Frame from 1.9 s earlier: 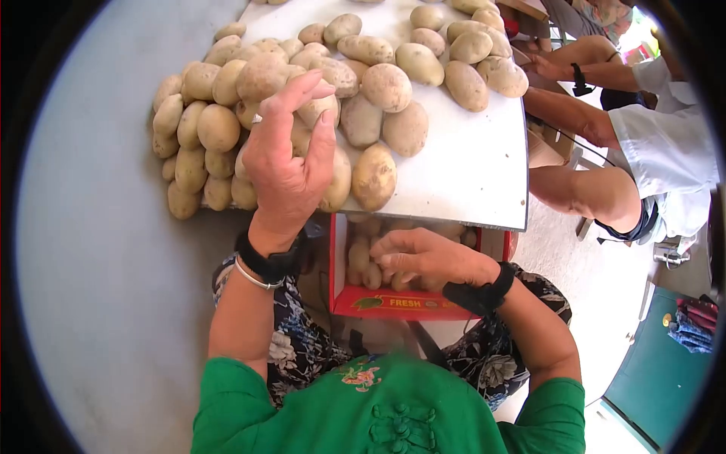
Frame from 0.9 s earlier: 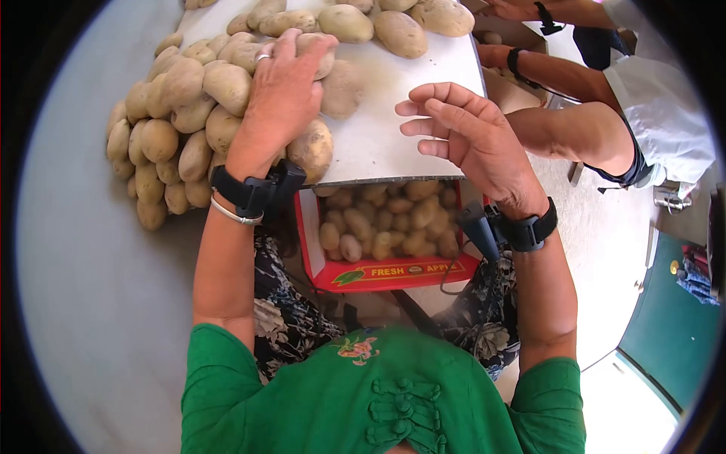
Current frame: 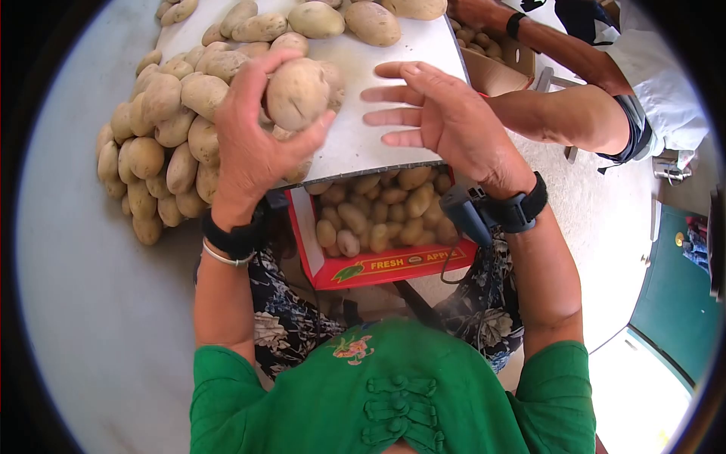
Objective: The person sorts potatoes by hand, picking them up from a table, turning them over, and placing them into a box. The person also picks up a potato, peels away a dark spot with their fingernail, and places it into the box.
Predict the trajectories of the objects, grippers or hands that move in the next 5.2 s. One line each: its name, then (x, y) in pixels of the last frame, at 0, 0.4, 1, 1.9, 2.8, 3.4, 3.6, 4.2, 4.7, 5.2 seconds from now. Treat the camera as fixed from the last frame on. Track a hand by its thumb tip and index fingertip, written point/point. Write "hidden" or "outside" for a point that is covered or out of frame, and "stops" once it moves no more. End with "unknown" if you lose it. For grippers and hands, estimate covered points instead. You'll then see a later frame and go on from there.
round cracked potato: (297, 93) (383, 134) hidden hidden hidden hidden hidden hidden hidden hidden
smooth tan oval potato: (330, 86) (330, 86) (330, 86) (331, 81) (387, 116) (410, 134) (390, 182) hidden hidden hidden
dusty brown oval potato: (161, 98) (161, 98) (161, 98) (161, 98) (161, 98) (161, 98) (161, 98) (161, 98) (161, 98) (143, 105)
left hand: (324, 105)/(301, 52) (328, 115)/(311, 78) (233, 90)/(227, 75) (296, 99)/(299, 75) (278, 120)/(279, 96) (282, 116)/(283, 92) (281, 110)/(282, 87) (213, 104)/(204, 85) (175, 114)/(138, 86) (146, 108)/(135, 96)
right hand: (409, 68)/(380, 70) (369, 110)/(349, 108) (369, 118)/(381, 133) (319, 89)/(310, 57) (377, 134)/(387, 98) (407, 149)/(405, 111) (385, 208)/(373, 161) (349, 249)/(343, 218) (351, 246)/(347, 235) (358, 170)/(352, 166)

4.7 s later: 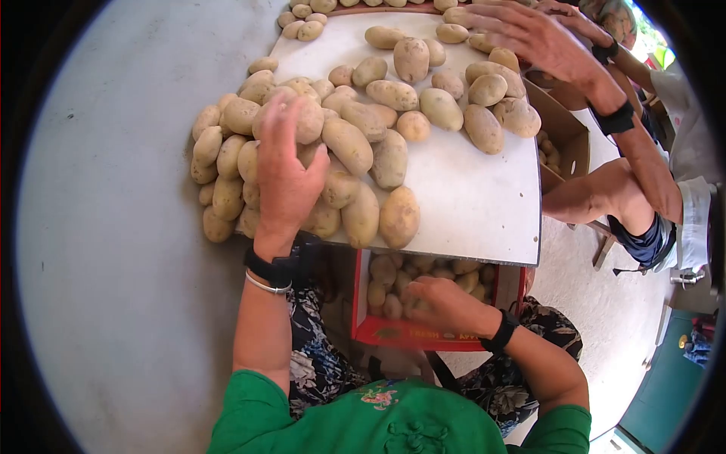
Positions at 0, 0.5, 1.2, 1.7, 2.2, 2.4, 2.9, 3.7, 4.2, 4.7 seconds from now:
dusty brown oval potato: (299, 119) (283, 114) (514, 226) (538, 193) (488, 261) (463, 278) (440, 316) stops
large long potato: (347, 145) (347, 145) (347, 145) (364, 156) (336, 132) (320, 131) (348, 160) (413, 240) (438, 273) (438, 273)
left hand: (316, 142)/(299, 97) (292, 121)/(282, 102) (412, 204)/(417, 190) (358, 174)/(377, 137) (352, 137)/(329, 120) (323, 130)/(317, 120) (361, 173)/(342, 133) (460, 278)/(476, 264) (352, 173)/(347, 145) (335, 200)/(363, 171)
right hand: (413, 310)/(410, 300) (446, 249)/(441, 245) (528, 200)/(497, 192) (567, 189)/(541, 168) (486, 277)/(462, 239) (461, 300)/(448, 278) (489, 251)/(480, 250) (581, 178)/(565, 183) (578, 171)/(557, 178) (566, 165)/(538, 172)

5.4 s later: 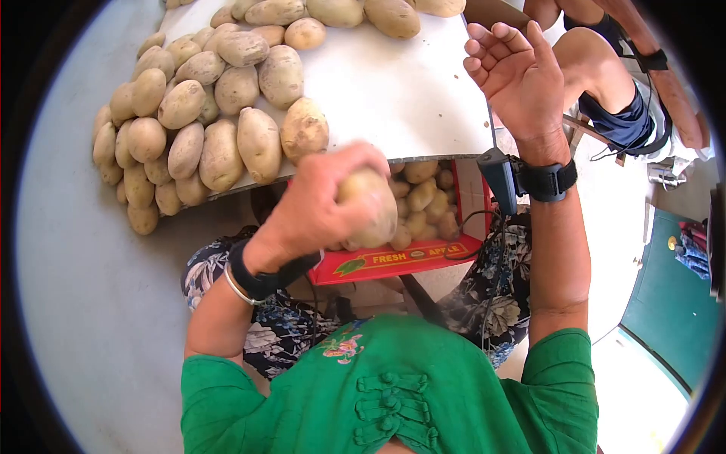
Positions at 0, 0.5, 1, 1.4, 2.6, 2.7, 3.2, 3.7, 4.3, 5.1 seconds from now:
plump potato with dark spots: (366, 208) (446, 180) stops
golden blemished potato: (304, 129) (304, 129) (306, 130) (307, 131) (369, 226) (356, 233) (328, 254) stops
greyish oblong potato: (243, 48) (243, 48) (243, 48) (243, 48) (243, 48) (243, 48) (243, 48) (242, 46) (199, 66) (440, 228)
left hand: (372, 199)/(378, 180) (420, 192)/(420, 167) (345, 143)/(349, 97) (309, 167)/(330, 109) (359, 252)/(385, 214) (356, 248)/(375, 214) (245, 62)/(252, 14) (247, 69)/(265, 34) (164, 57)/(185, 38) (419, 218)/(438, 191)
right hand: (535, 32)/(498, 34) (560, 42)/(528, 44) (546, 34)/(510, 36) (532, 28)/(493, 33) (544, 37)/(509, 41) (541, 37)/(505, 43) (523, 26)/(489, 36) (527, 36)/(488, 38) (555, 28)/(526, 35) (555, 43)/(521, 44)

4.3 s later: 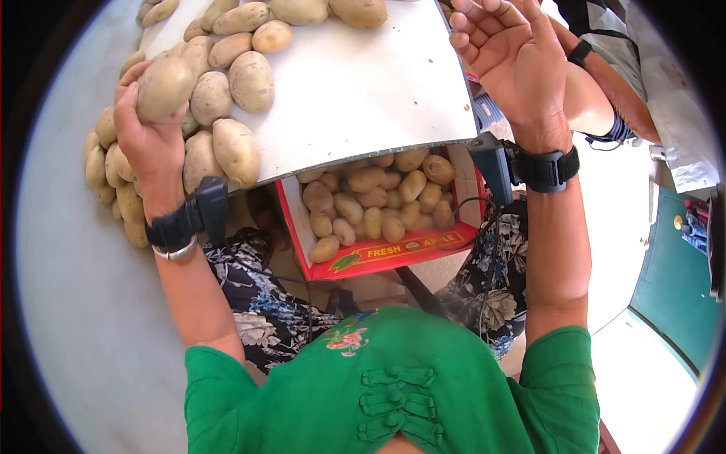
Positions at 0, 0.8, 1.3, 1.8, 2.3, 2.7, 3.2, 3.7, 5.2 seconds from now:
greyish oblong potato: (166, 89) (429, 219) stops
pale potato with a dark nick: (156, 122) (156, 122) (156, 122) (156, 122) (156, 122) (156, 122) (159, 118) (179, 121) (269, 115)
left hand: (131, 88)/(149, 64) (398, 212)/(416, 183) (334, 145)/(346, 131) (155, 121)/(139, 100) (231, 93)/(211, 49) (141, 117)/(119, 93) (171, 133)/(146, 105) (132, 114)/(195, 77) (225, 79)/(288, 77)
right hand: outside/(495, 5) (534, 11)/(494, 15) outside/(467, 4) outside/(454, 6) outside outside/(467, 7) outside/(438, 8) outside/(416, 9) (303, 100)/(300, 88)

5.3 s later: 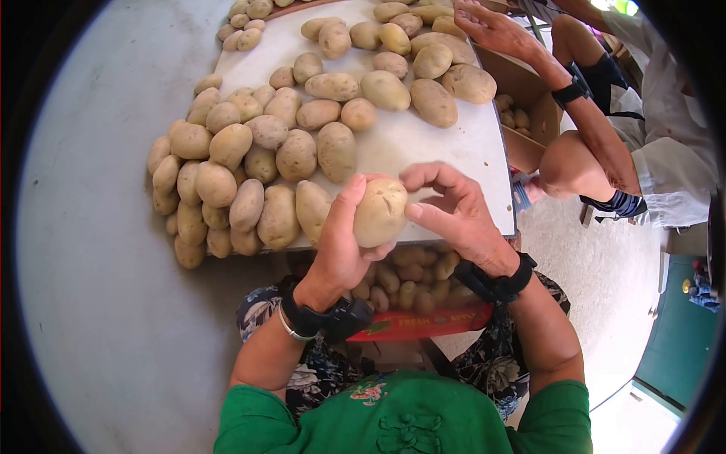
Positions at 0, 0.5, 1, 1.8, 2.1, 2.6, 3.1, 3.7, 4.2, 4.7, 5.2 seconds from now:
pale potato with a dark nick: (380, 212) (378, 217) (380, 204) (381, 204) (387, 207) (389, 198) (393, 246) hidden hidden hidden hidden
round tan potato: (216, 184) (216, 184) (216, 184) (216, 184) (216, 184) (216, 184) (216, 184) (216, 184) (223, 186) (225, 181) (280, 209)
left hand: (348, 172)/(395, 185) (357, 179)/(392, 200) (363, 175)/(386, 174) (353, 184)/(386, 170) (371, 184)/(393, 169) (418, 218)/(380, 163) (407, 256)/(409, 213) (389, 228)/(384, 218) (236, 181)/(209, 160) (251, 183)/(215, 161) (273, 216)/(276, 167)
right hand: (406, 206)/(402, 183) (396, 234)/(395, 202) (402, 220)/(401, 194) (398, 228)/(416, 215) (398, 230)/(407, 182) (408, 223)/(402, 171) (546, 131)/(522, 112) (537, 138)/(510, 127) (526, 140)/(502, 129) (522, 144)/(494, 134) (535, 138)/(505, 123)

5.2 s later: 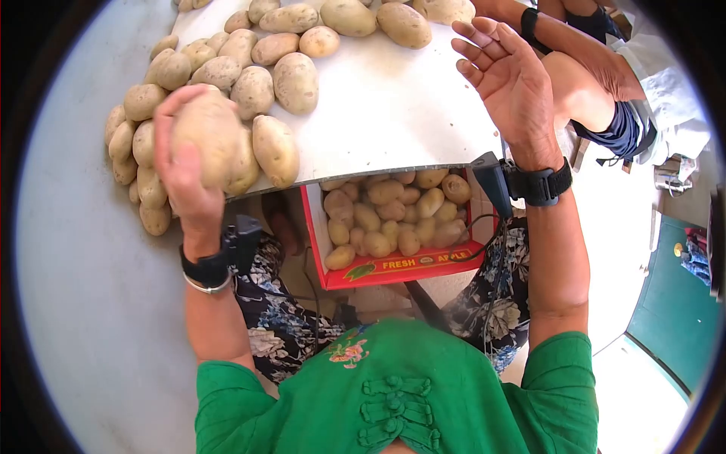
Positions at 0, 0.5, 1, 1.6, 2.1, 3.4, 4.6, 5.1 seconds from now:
round tan potato: (208, 138) hidden hidden hidden (377, 244) stops
yellowish oval potato: (171, 94) (171, 94) (171, 94) (171, 94) (203, 104) (462, 212) stops
pinkish oblong potato: (193, 152) (193, 152) (193, 152) (193, 152) (193, 152) (193, 152) hidden (200, 133)
left hand: (180, 134)/(194, 88) (402, 281)/(410, 265) (397, 272)/(410, 260) (369, 176)/(378, 149) (215, 118)/(207, 76) (441, 233)/(448, 201) (210, 147)/(202, 110) (206, 143)/(201, 114)
right hand: (513, 33)/(474, 20) (510, 30)/(474, 21) (501, 31)/(462, 24) (488, 27)/(470, 33) (512, 28)/(480, 43) (540, 24)/(506, 38) (524, 34)/(491, 47) (531, 38)/(495, 48)

